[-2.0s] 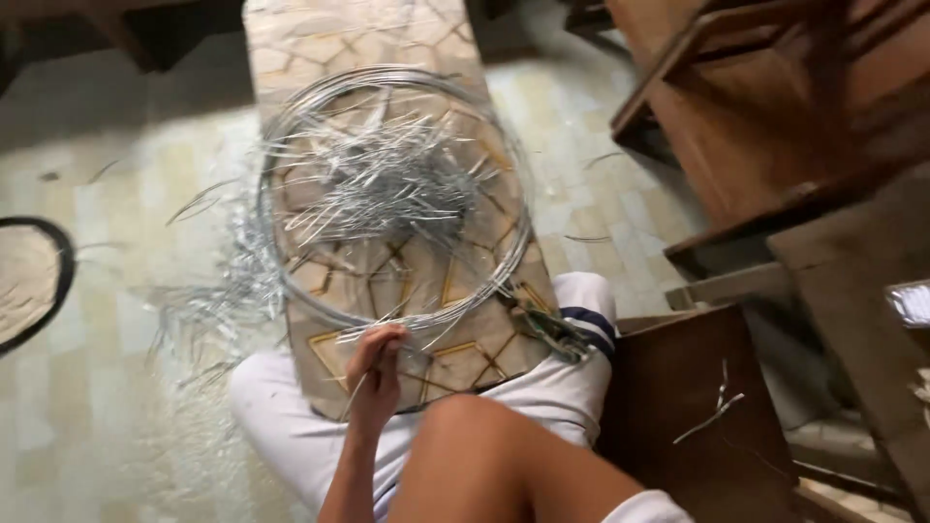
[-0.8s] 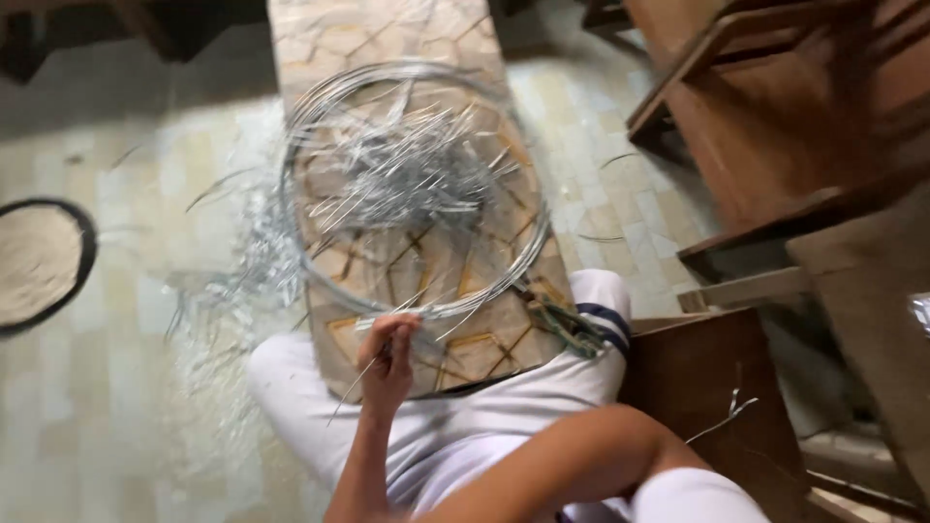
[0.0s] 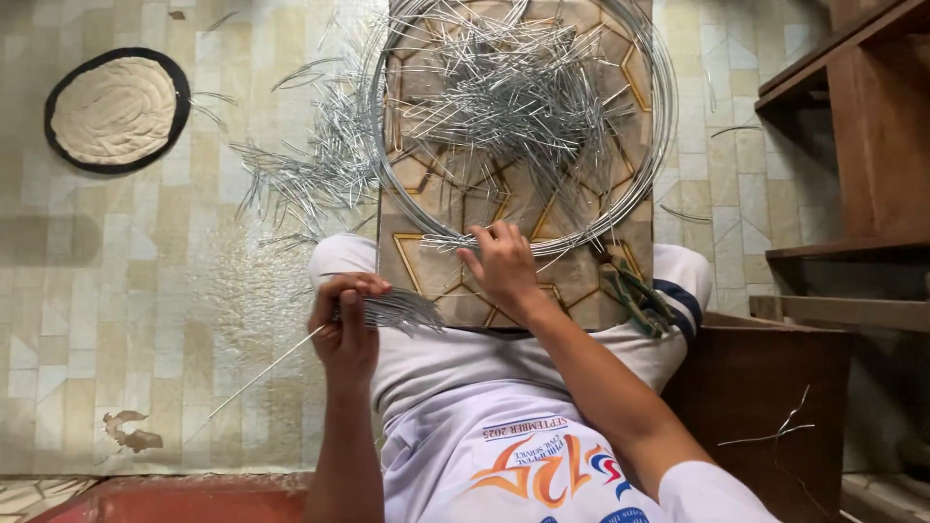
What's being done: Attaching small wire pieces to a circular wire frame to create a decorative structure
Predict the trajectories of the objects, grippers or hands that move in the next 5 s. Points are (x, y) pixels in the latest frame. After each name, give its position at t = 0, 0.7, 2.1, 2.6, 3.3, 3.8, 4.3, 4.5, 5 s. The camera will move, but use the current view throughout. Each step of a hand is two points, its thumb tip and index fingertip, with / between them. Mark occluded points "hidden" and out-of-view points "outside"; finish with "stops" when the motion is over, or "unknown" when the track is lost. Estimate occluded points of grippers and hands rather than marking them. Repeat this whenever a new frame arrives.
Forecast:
bunch of bent wire pieces strung on a wire: (389, 308) (457, 284) (463, 282) (463, 284) (461, 283) (459, 288) (461, 288) (459, 293) (465, 297)
left hand: (347, 293)/(365, 292) (448, 254)/(457, 256) (472, 242)/(475, 254) (473, 243)/(474, 253) (474, 244)/(476, 254) (481, 253)/(472, 244) (488, 271)/(479, 253) (483, 282)/(479, 253) (483, 293)/(476, 259)
right hand: (462, 253)/(471, 235) (565, 155)/(574, 154) (538, 231)/(530, 223) (520, 207)/(505, 182) (523, 240)/(524, 224) (535, 258)/(533, 252) (481, 255)/(474, 253) (481, 253)/(477, 252) (465, 267)/(462, 268)

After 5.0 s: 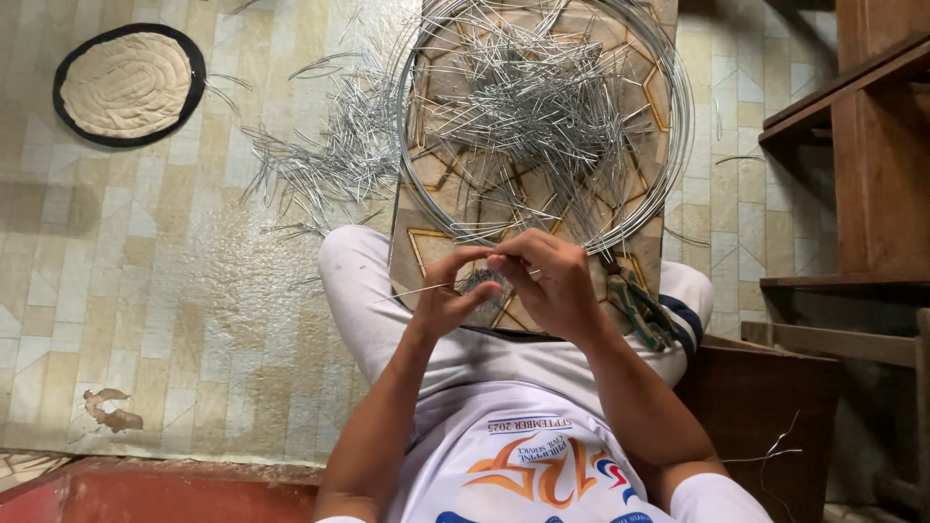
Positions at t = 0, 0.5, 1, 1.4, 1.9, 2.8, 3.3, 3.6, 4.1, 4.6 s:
bunch of bent wire pieces strung on a wire: (481, 289) (488, 285) (507, 314) (500, 326) (483, 329) (442, 298) (456, 327) (447, 319) (470, 278) (466, 274)
left hand: (499, 287)/(494, 253) (496, 281)/(517, 257) (535, 329)/(540, 311) (538, 322)/(550, 308) (520, 309)/(520, 297) (478, 264)/(482, 249) (488, 291)/(489, 284) (476, 285)/(475, 278) (483, 243)/(485, 236) (478, 238)/(478, 235)
right hand: (492, 256)/(488, 257) (506, 251)/(506, 257) (561, 224)/(556, 243) (564, 214)/(557, 226) (541, 223)/(531, 228) (502, 242)/(495, 240) (517, 252)/(507, 245) (519, 262)/(508, 259) (540, 215)/(535, 209) (593, 180)/(587, 169)

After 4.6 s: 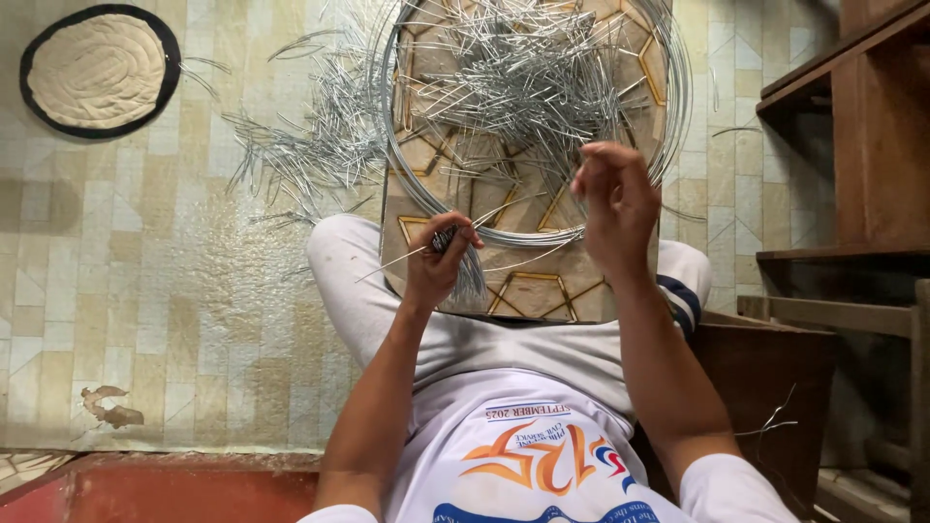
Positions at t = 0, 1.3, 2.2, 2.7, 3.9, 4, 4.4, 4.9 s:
bunch of bent wire pieces strung on a wire: (461, 266) (471, 270) (477, 282) (473, 287) (465, 294) stops
small bent wire piece: hidden hidden (478, 228) (478, 228) (478, 228) (478, 228) (506, 200) (544, 163)
left hand: (471, 228)/(472, 225) (483, 239)/(488, 226) (498, 274)/(505, 253) (502, 281)/(501, 272) (491, 274)/(500, 288) stops
right hand: (591, 166)/(584, 155) (491, 243)/(486, 226) (498, 252)/(493, 257) (493, 258)/(490, 263) (491, 230)/(488, 225) (489, 215)/(486, 211) (480, 230)/(479, 227) (542, 177)/(545, 174)

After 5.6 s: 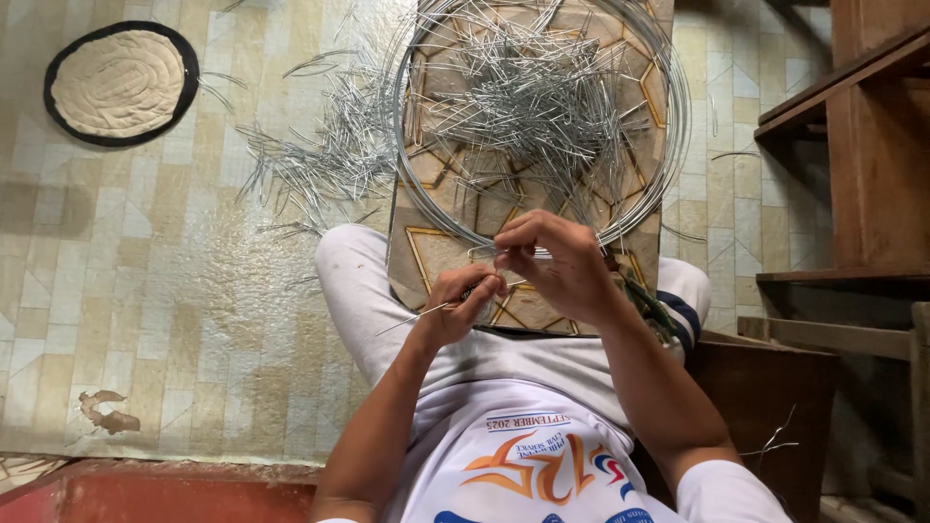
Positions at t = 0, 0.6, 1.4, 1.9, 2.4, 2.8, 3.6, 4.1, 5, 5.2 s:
small bent wire piece: (485, 251) (498, 270) (503, 279) hidden hidden hidden hidden hidden hidden hidden
small bent wire piece: hidden hidden hidden hidden (605, 232) (569, 192) (508, 260) (502, 265) (491, 266) (493, 270)
left hand: (496, 276)/(505, 290) (488, 273)/(500, 284) (483, 271)/(498, 278) (478, 266)/(494, 278) (480, 267)/(493, 279) (482, 266)/(495, 278) (481, 265)/(495, 278) (479, 264)/(494, 276) (482, 265)/(488, 257) (482, 265)/(492, 264)
right hand: (496, 256)/(494, 244) (505, 277)/(506, 264) (503, 283)/(502, 268) (565, 237)/(575, 224) (589, 219)/(595, 218) (557, 191)/(568, 193) (514, 245)/(511, 235) (489, 277)/(490, 254) (491, 274)/(495, 261) (491, 280)/(496, 266)

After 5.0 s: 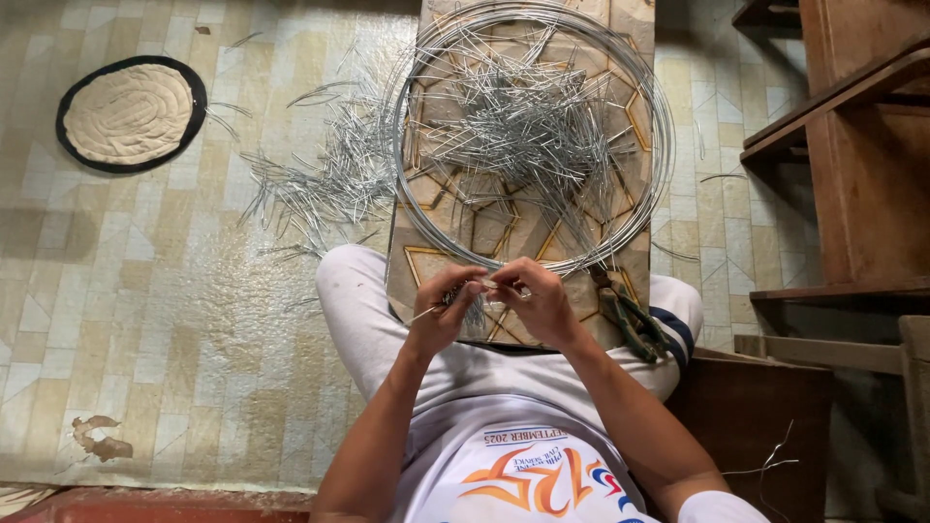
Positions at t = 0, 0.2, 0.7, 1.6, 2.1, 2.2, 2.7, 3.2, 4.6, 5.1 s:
small bent wire piece: hidden hidden (495, 269) (529, 229) (505, 269) (501, 269) (493, 282) (488, 290) hidden hidden
small bent wire piece: hidden hidden hidden hidden hidden hidden hidden hidden (619, 275) (506, 262)
right hand: (486, 291)/(490, 278) (487, 296)/(492, 283) (503, 247)/(516, 256) (522, 238)/(530, 240) (517, 270)/(520, 274) (515, 272)/(519, 275) (510, 285)/(515, 284) (497, 297)/(501, 295) (627, 279)/(628, 272) (514, 262)/(502, 254)

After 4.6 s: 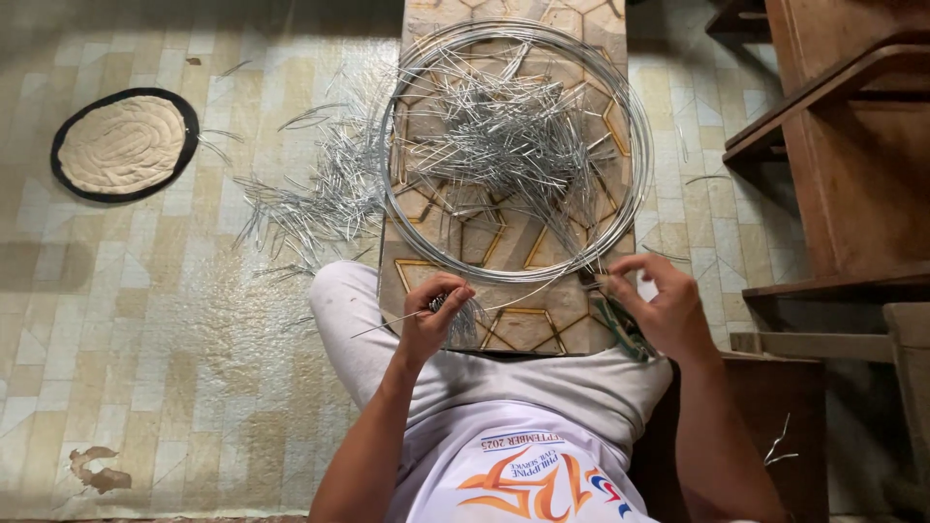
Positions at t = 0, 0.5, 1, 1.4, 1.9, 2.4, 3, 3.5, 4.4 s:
bunch of bent wire pieces strung on a wire: (456, 315) (452, 318) (451, 318) (452, 317) (453, 316) (467, 297) (480, 286) (484, 282) (481, 278)
small bent wire piece: (602, 276) (486, 267) (467, 270) (468, 278) (469, 287) hidden hidden hidden hidden
left hand: (466, 289)/(471, 293) (464, 290)/(470, 295) (463, 289)/(468, 295) (465, 289)/(468, 276) (461, 292)/(463, 264) (420, 274)/(458, 272) (459, 255)/(466, 281) (457, 259)/(470, 269) (494, 287)/(481, 235)
right hand: (609, 280)/(610, 273) (493, 266)/(481, 260) (466, 268)/(464, 262) (473, 280)/(470, 271) (464, 295)/(467, 281) (497, 261)/(496, 259) (508, 256)/(511, 254) (513, 254)/(522, 261) (503, 260)/(511, 264)

